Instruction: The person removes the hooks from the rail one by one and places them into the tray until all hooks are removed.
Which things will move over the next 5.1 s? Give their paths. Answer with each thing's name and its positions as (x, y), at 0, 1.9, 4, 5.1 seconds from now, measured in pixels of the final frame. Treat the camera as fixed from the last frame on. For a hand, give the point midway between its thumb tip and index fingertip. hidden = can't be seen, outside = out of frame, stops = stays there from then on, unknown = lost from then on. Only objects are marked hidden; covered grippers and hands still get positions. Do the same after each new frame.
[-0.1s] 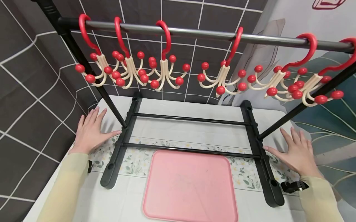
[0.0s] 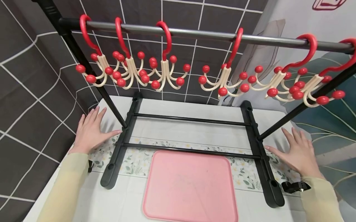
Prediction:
red and cream multi-prong hook: (316, 81) (315, 80) (316, 92) (255, 131)
left hand: (113, 119) (107, 90) stops
right hand: (281, 138) (349, 61) (349, 76) (272, 122)

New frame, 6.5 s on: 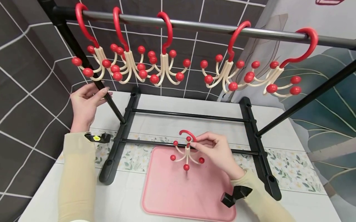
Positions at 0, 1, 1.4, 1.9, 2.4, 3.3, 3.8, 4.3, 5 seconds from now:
red and cream multi-prong hook: (187, 151) (167, 164) stops
right hand: (196, 144) (174, 161) (172, 161) (186, 147) (221, 125) (317, 68) (314, 50) (313, 48) (323, 46)

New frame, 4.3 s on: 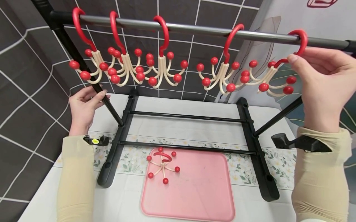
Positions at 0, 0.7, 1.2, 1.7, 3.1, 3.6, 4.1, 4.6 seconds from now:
red and cream multi-prong hook: (271, 73) (277, 71) (290, 68) (293, 75) (243, 116) (226, 129) (212, 138) (201, 150)
right hand: (304, 49) (313, 47) (331, 45) (334, 56) (263, 109) (241, 123) (227, 134) (215, 147)

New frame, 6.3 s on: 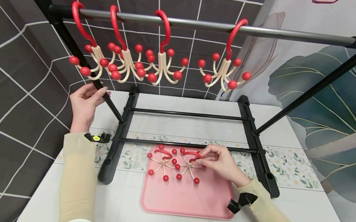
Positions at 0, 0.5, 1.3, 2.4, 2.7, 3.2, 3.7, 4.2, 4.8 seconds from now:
right hand: (202, 161) (201, 159) (217, 138) (258, 83) (259, 65) (242, 46) (230, 46) (242, 44) (251, 41)

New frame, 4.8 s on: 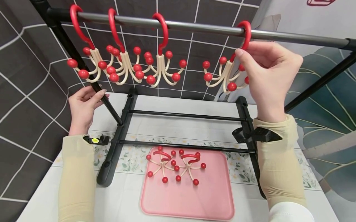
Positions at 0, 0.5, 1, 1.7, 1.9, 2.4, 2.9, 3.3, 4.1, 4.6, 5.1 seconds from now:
red and cream multi-prong hook: (229, 68) (234, 62) (238, 63) (237, 84) (235, 93) (226, 112) (222, 124) (218, 134) (218, 146) (217, 157) (215, 165)
right hand: (248, 43) (258, 33) (263, 37) (261, 67) (258, 76) (242, 101) (236, 116) (233, 128) (236, 141) (234, 154) (230, 162)

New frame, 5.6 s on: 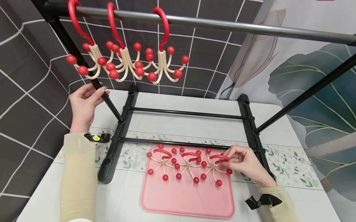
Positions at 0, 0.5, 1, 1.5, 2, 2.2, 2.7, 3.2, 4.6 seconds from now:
right hand: (229, 164) (228, 159) (235, 143) (241, 123) (232, 104) (228, 97) (211, 74) (182, 49) (166, 34)

